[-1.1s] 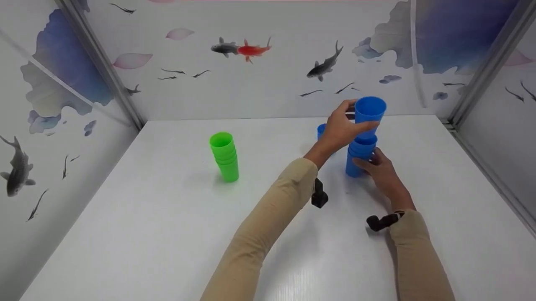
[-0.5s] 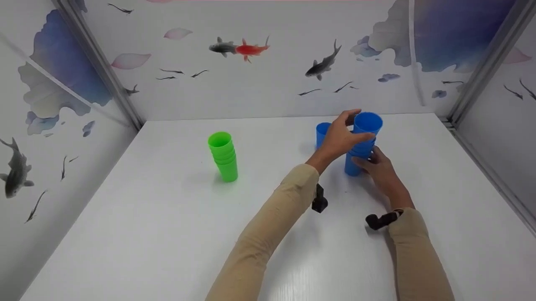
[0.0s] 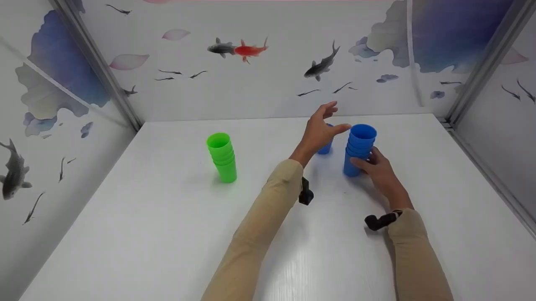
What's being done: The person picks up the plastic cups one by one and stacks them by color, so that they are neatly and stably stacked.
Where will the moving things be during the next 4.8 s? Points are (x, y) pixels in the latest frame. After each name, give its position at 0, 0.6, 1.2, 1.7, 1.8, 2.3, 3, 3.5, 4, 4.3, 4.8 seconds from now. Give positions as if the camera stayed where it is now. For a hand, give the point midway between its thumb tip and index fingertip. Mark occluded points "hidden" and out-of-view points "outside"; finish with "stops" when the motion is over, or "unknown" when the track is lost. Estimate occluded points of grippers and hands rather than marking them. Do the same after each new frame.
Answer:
blue plastic cup: (326, 141) (326, 141) (326, 141) (326, 141) (326, 141) (327, 139) (330, 137) (329, 121) (339, 96) (356, 97) (371, 112)
left hand: (346, 115) (323, 124) (325, 132) (323, 131) (325, 131) (328, 133) (332, 130) (332, 114) (342, 88) (358, 88) (373, 103)

